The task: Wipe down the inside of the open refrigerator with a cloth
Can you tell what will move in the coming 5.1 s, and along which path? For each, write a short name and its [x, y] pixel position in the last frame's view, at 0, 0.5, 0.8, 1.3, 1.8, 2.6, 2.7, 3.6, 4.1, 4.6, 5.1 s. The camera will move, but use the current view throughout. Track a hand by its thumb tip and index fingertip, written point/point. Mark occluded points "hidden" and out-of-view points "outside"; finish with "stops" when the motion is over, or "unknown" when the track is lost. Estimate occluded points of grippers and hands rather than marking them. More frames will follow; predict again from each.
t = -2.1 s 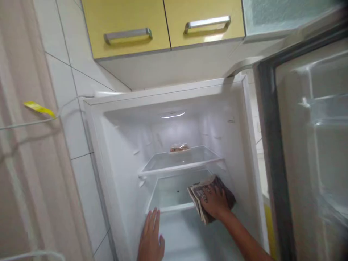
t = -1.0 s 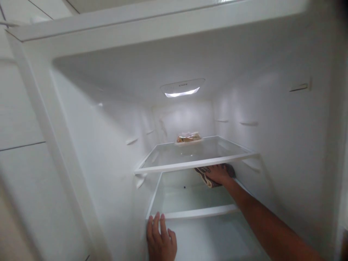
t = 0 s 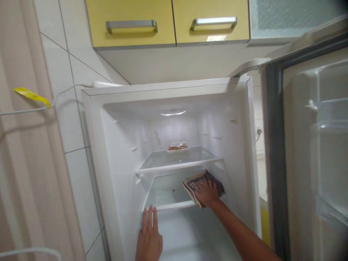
brown patterned cloth: [203, 188] [190, 197] [164, 202] [162, 186] [164, 184] [163, 182] [163, 182] [199, 178] [202, 191] [180, 188] [161, 186]
left hand: [154, 230]/[156, 210] [153, 237]/[155, 211] [151, 230]/[151, 209] [153, 229]/[152, 208] [154, 225]/[153, 207] [154, 225]/[152, 207] [155, 224]/[152, 207] [155, 223]/[153, 207] [155, 226]/[152, 209] [152, 230]/[148, 210] [150, 235]/[154, 210]
right hand: [196, 190]/[197, 183] [181, 201]/[183, 191] [154, 208]/[158, 195] [149, 189]/[156, 183] [153, 182]/[160, 178] [151, 186]/[156, 179] [152, 184]/[157, 177] [189, 181]/[194, 174] [189, 198]/[195, 185] unknown

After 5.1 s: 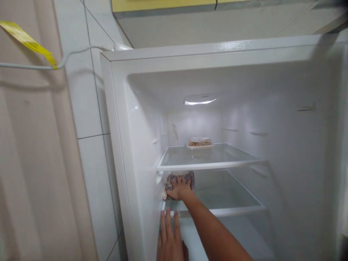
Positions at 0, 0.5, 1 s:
brown patterned cloth: [179, 185] [178, 182] [199, 198]
left hand: [170, 242]/[175, 214] [172, 235]/[175, 213] [173, 232]/[176, 212]
right hand: [164, 190]/[171, 180] [167, 185]/[173, 176] [189, 209]/[187, 193]

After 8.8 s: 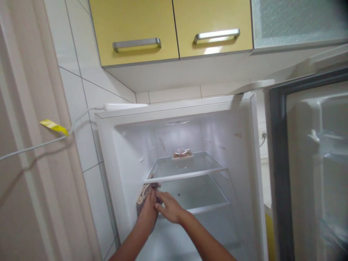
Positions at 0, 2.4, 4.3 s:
brown patterned cloth: [148, 199] [143, 213] [142, 210]
left hand: [157, 206]/[162, 193] [150, 226]/[158, 212] [150, 218]/[156, 208]
right hand: [156, 207]/[155, 194] [205, 213]/[202, 204] [212, 216]/[202, 206]

